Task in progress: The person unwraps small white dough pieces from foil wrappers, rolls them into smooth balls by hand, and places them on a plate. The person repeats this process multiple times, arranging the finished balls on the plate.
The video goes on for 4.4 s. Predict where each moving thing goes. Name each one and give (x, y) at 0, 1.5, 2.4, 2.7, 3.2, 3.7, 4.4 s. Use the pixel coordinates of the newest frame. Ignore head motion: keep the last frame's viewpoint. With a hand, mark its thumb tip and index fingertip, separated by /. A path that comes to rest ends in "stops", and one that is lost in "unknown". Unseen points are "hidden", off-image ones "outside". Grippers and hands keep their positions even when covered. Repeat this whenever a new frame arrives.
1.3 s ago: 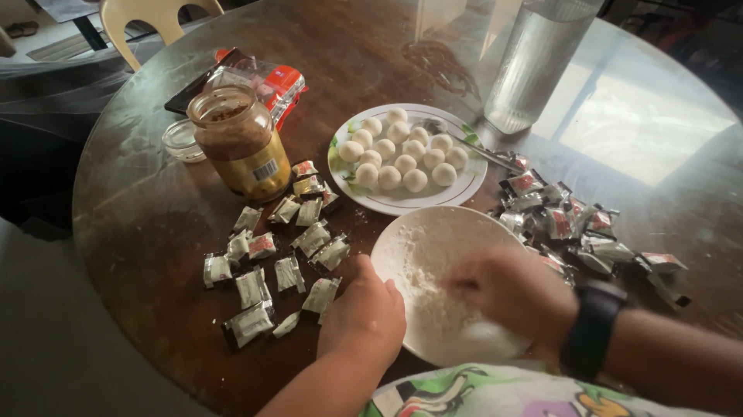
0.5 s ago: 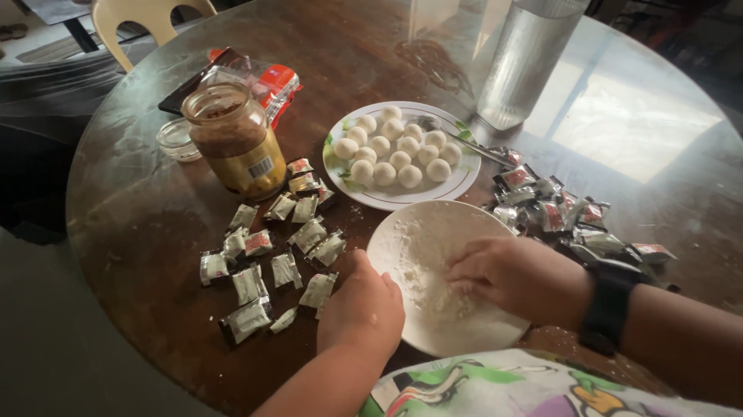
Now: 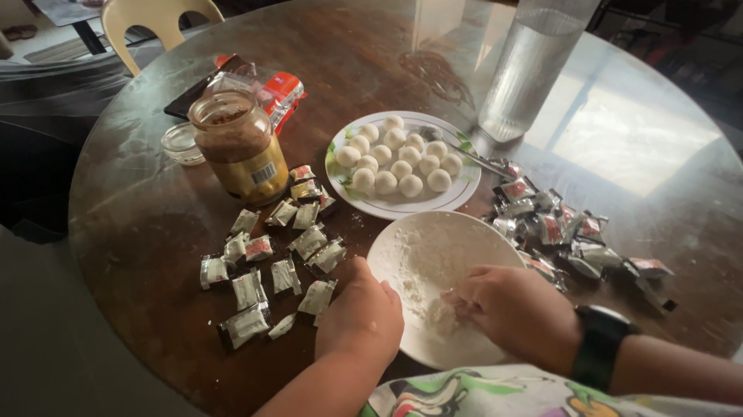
silver foil packet with dark ends: (308, 242) (308, 242) (308, 242) (308, 242) (309, 244) (311, 245) (427, 179)
white dough piece: (442, 313) (468, 318) (477, 318) stops
pile of empty foil wrappers: (561, 229) (561, 229) (561, 229) (561, 229) (564, 228) (555, 217) (580, 188)
left hand: (385, 284)/(359, 278) (326, 270)/(311, 248) (342, 278)/(324, 249) (461, 205)/(456, 197) (358, 204)/(347, 192) (320, 264)/(298, 239) (438, 210)/(412, 181)
right hand: (458, 314)/(452, 302) (478, 313)/(456, 300) (485, 283)/(468, 256) (530, 260)/(504, 231) (563, 272)/(547, 228) (533, 275)/(514, 222) (580, 187)/(594, 158)

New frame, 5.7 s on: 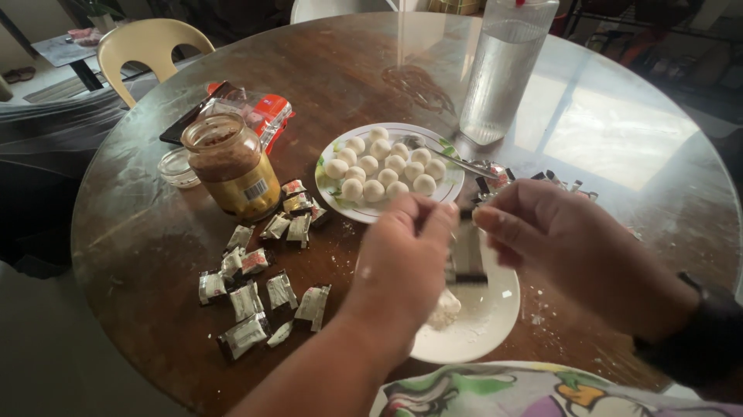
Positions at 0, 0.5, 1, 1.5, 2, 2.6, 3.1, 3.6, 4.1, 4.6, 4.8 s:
silver foil packet with dark ends: (467, 249) (476, 187) (471, 220) (465, 252) (486, 191) (513, 215) (529, 225) (516, 224) (496, 197) (508, 203) (497, 217)
left hand: (454, 208)/(457, 224) (463, 202)/(433, 176) (487, 249)/(481, 232) (447, 211)/(446, 226) (424, 171)/(412, 181) (489, 205)/(490, 194) (502, 204)/(501, 204) (487, 212)/(483, 211) (477, 177)/(467, 205) (484, 210)/(475, 201) (489, 224)/(479, 210)
right hand: (485, 231)/(491, 238) (511, 193)/(496, 202) (501, 255)/(499, 250) (501, 266)/(511, 260) (533, 190)/(524, 190) (565, 199)/(503, 179) (548, 235)/(524, 205) (557, 228)/(516, 209) (530, 202)/(516, 207) (538, 203)/(523, 209) (527, 211)/(512, 215)

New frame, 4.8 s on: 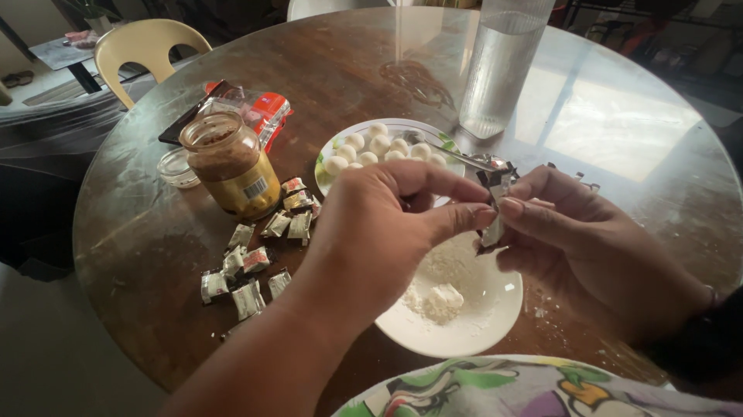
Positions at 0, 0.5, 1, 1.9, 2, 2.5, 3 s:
silver foil packet with dark ends: (493, 212) (488, 201) (497, 197) (485, 206) (487, 207) (497, 221) (501, 223)
silver foil packet with dark ends: hidden hidden (417, 208) (417, 225) stops
left hand: (485, 219)/(476, 205) (497, 216)/(480, 214) (483, 211)/(483, 193) (482, 232)/(463, 209) (486, 238)/(464, 210) (487, 247)/(479, 197) (495, 249)/(478, 202)
right hand: (525, 204)/(509, 209) (528, 209)/(501, 208) (537, 201)/(509, 197) (520, 217)/(496, 214) (521, 215)/(500, 213) (525, 209)/(497, 227) (519, 209)/(492, 221)

